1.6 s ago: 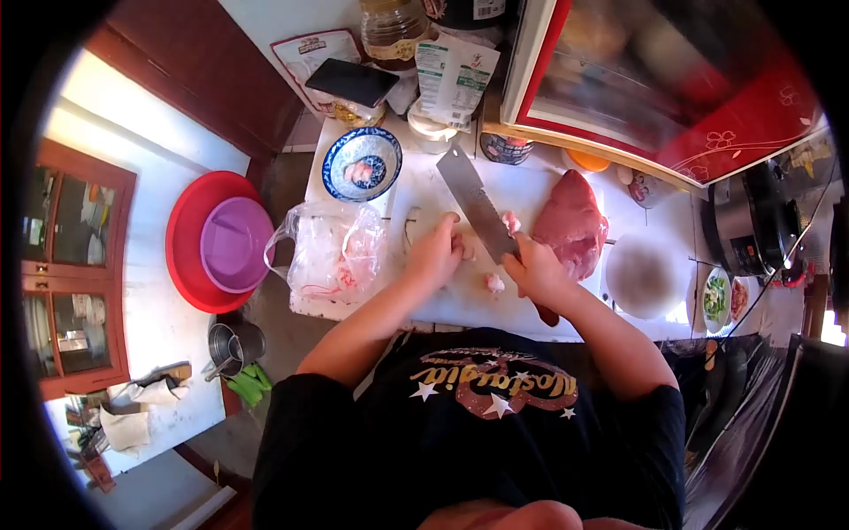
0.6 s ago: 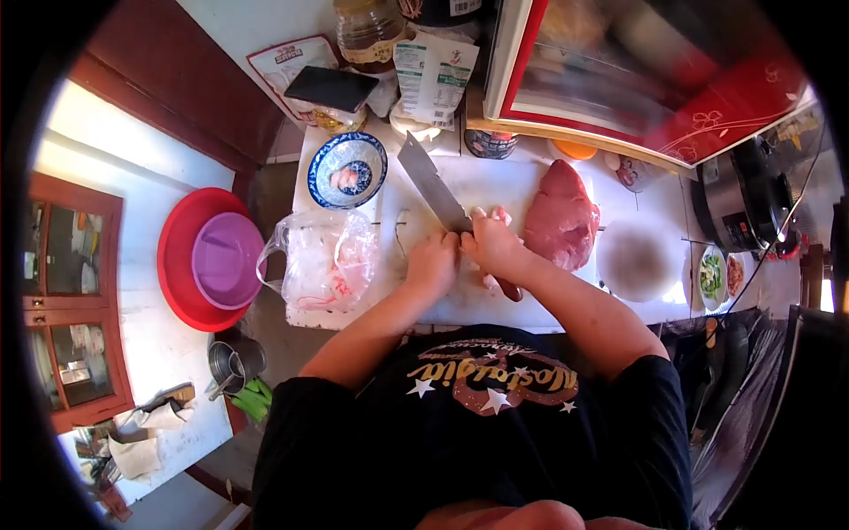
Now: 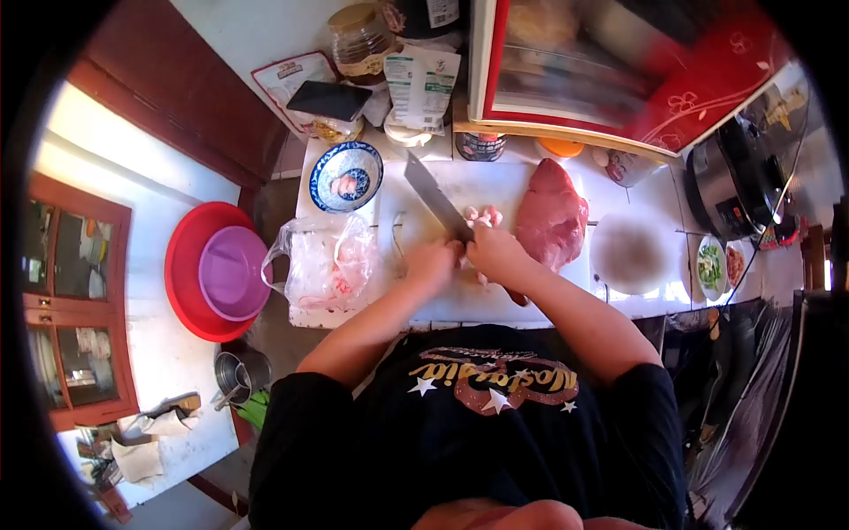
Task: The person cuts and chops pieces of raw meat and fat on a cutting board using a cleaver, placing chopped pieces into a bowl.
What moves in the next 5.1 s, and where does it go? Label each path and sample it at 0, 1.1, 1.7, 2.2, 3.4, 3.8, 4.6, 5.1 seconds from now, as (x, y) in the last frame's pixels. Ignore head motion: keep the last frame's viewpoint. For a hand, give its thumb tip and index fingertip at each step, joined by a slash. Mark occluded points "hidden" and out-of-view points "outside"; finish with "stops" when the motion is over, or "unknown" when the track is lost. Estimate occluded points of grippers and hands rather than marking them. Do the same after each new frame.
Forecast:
steel cleaver: (436, 199) (558, 217) (542, 226) (547, 228) (530, 251) (558, 233) (581, 248) (575, 257)
large slab of raw meat: (550, 217) (550, 217) (550, 217) (550, 217) (550, 217) (550, 217) (571, 221) (559, 222)
handful of chopped pale fat: (484, 220) (484, 271) (396, 185) (346, 188) stops
left hand: (456, 257)/(455, 252) (491, 286)/(498, 274) (404, 190)/(404, 180) (349, 193)/(347, 188) (210, 238)/(224, 232) (409, 238)/(409, 211) (537, 266)/(547, 243) (543, 273)/(548, 258)
right hand: (473, 244)/(480, 231) (566, 283)/(568, 281) (550, 289)/(553, 290) (553, 294)/(557, 292) (552, 314)/(558, 311) (567, 310)/(571, 307) (607, 310)/(609, 307) (619, 298)/(618, 292)

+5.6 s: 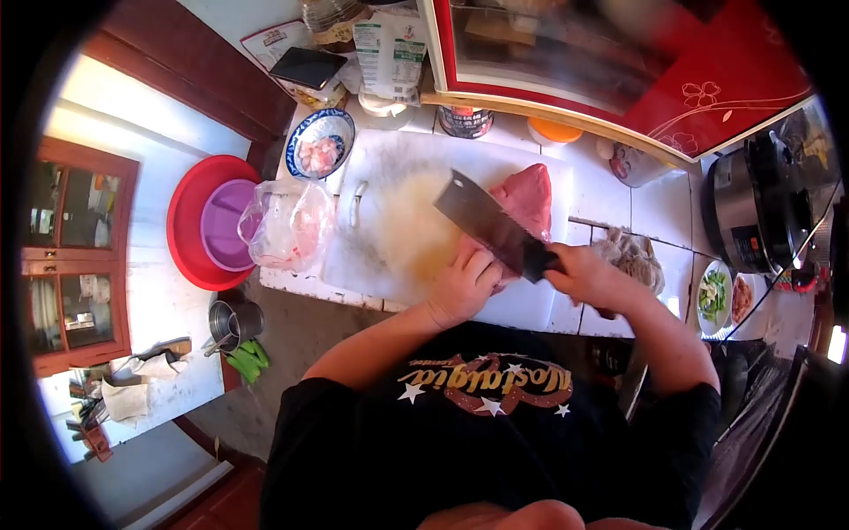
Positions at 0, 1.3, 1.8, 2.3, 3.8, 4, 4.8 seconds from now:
steel cleaver: (490, 225) (521, 273) (468, 252) (489, 283) (484, 227) (509, 233) (494, 242)
small slice of raw meat: hidden (482, 287) (472, 294) (451, 300) (389, 269) (404, 236) (396, 259)
left hand: (496, 280)/(498, 268) (481, 306)/(487, 290) (471, 307)/(478, 289) (451, 312)/(451, 298) (377, 272)/(381, 250) (402, 256)/(402, 235) (414, 228)/(414, 215)
right hand: (550, 272)/(553, 260) (576, 312)/(577, 299) (519, 307)/(521, 297) (529, 341)/(530, 332) (519, 283)/(527, 273) (538, 298)/(542, 296) (515, 313)/(519, 316)

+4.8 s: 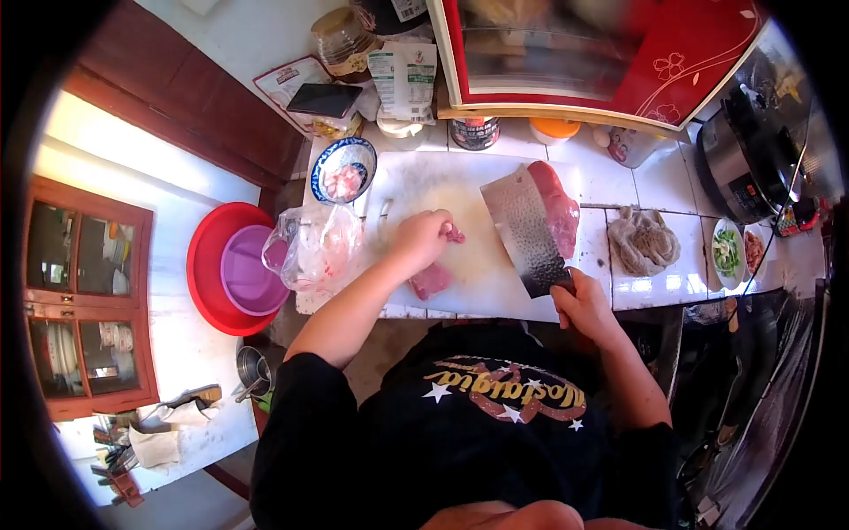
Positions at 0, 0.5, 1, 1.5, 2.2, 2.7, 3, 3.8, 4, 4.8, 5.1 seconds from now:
steel cleaver: (524, 231) (493, 233) (456, 240) (443, 196) (438, 196) (416, 182) (447, 212) (451, 216) (454, 233) (425, 182) (434, 188)
left hand: (447, 234)/(445, 222) (440, 227)/(441, 217) (442, 233)/(439, 219) (443, 231)/(440, 222) (445, 232)/(441, 222) (442, 234)/(441, 217) (444, 232)/(435, 215) (443, 229)/(439, 221) (443, 229)/(441, 223) (443, 233)/(442, 224) (425, 200)/(420, 200)
right hand: (554, 291)/(558, 294) (516, 299)/(522, 295) (493, 302)/(498, 293) (474, 251)/(481, 242) (471, 249)/(479, 239) (457, 242)/(466, 236) (483, 269)/(492, 261) (483, 272)/(492, 262) (487, 289)/(495, 279) (456, 237)/(467, 230) (462, 236)/(474, 233)

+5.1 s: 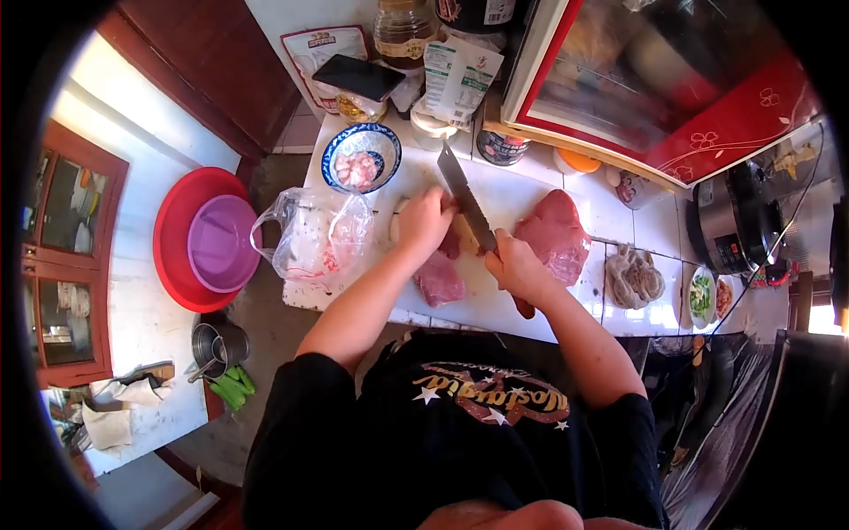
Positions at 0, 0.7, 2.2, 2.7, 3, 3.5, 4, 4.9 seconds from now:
steel cleaver: (467, 199) (478, 213) (507, 225) (499, 236) (481, 247) (439, 194) (476, 251) (453, 215)
left hand: (451, 208)/(445, 206) (457, 222)/(459, 210) (434, 223)/(430, 216) (453, 223)/(449, 217) (454, 234)/(449, 227) stops
right hand: (488, 253)/(498, 250) (503, 263)/(509, 260) (522, 288)/(531, 285) (523, 297)/(531, 292) (510, 307)/(519, 301) (469, 257)/(479, 249) (505, 307)/(514, 299) (482, 274)/(490, 267)

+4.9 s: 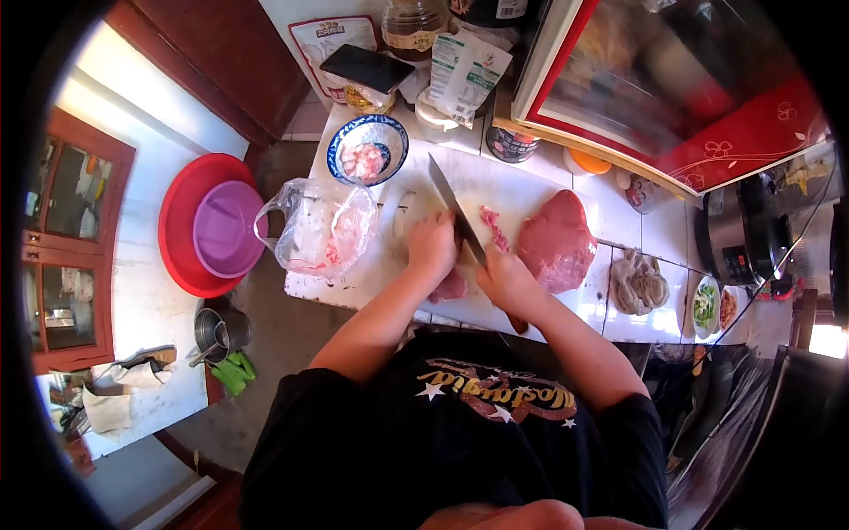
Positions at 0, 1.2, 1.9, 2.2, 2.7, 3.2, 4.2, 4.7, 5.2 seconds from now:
steel cleaver: (458, 212) (477, 250) (475, 249) (458, 184) (480, 257) (465, 202) (462, 224) (461, 235) (488, 202)
left hand: (454, 231)/(450, 220) (449, 238)/(448, 232) (449, 241)/(448, 231) (455, 252)/(454, 238) (454, 247)/(450, 240) (456, 245)/(454, 239) (446, 253)/(445, 246) (445, 251)/(445, 247) (458, 247)/(459, 244)
right hand: (484, 273)/(494, 267) (499, 305)/(508, 302) (498, 309)/(507, 306) (475, 246)/(480, 238) (507, 316)/(516, 310) (484, 260)/(491, 257) (479, 278)/(488, 270) (484, 291)/(490, 286) (509, 268)/(512, 262)

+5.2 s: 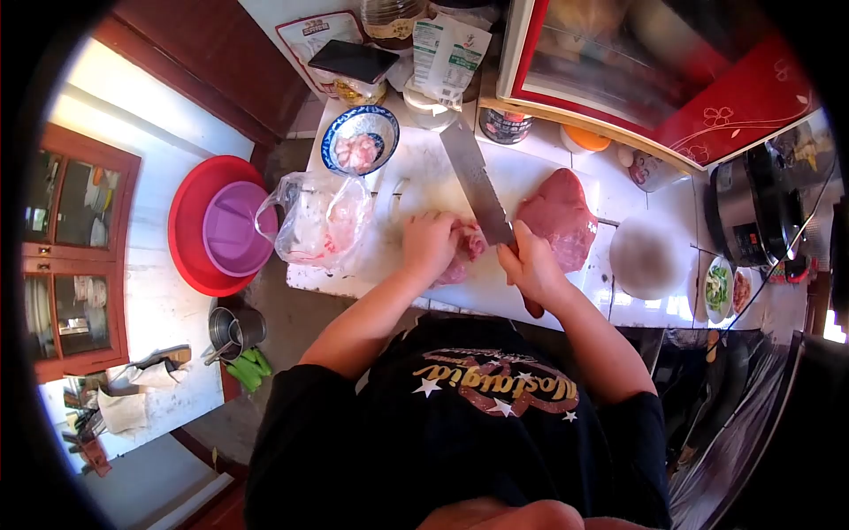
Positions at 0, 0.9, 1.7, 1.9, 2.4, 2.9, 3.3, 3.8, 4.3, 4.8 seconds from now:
steel cleaver: (478, 183) (472, 234) (463, 237) (461, 208) (477, 195) (499, 200) (482, 217) (500, 212) (498, 213) (467, 227)
small slice of raw meat: (460, 256) (451, 264) (443, 259) (460, 247) (442, 244) (445, 229) (444, 228) (451, 237) (435, 222) (432, 232)
left hand: (452, 231)/(453, 228) (449, 235)/(446, 231) (437, 250)/(427, 243) (455, 254)/(454, 247) (446, 235)/(441, 228) (417, 246)/(429, 241) (441, 216)/(437, 199) (445, 223)/(446, 214) (430, 248)/(429, 243) (428, 243)/(422, 244)
right hand: (502, 249)/(506, 244) (504, 286)/(511, 277) (501, 285)/(506, 275) (495, 259)/(503, 250) (507, 243)/(515, 238) (517, 259)/(520, 255) (505, 274)/(513, 273) (518, 269)/(525, 268) (517, 276)/(525, 276) (496, 292)/(502, 288)

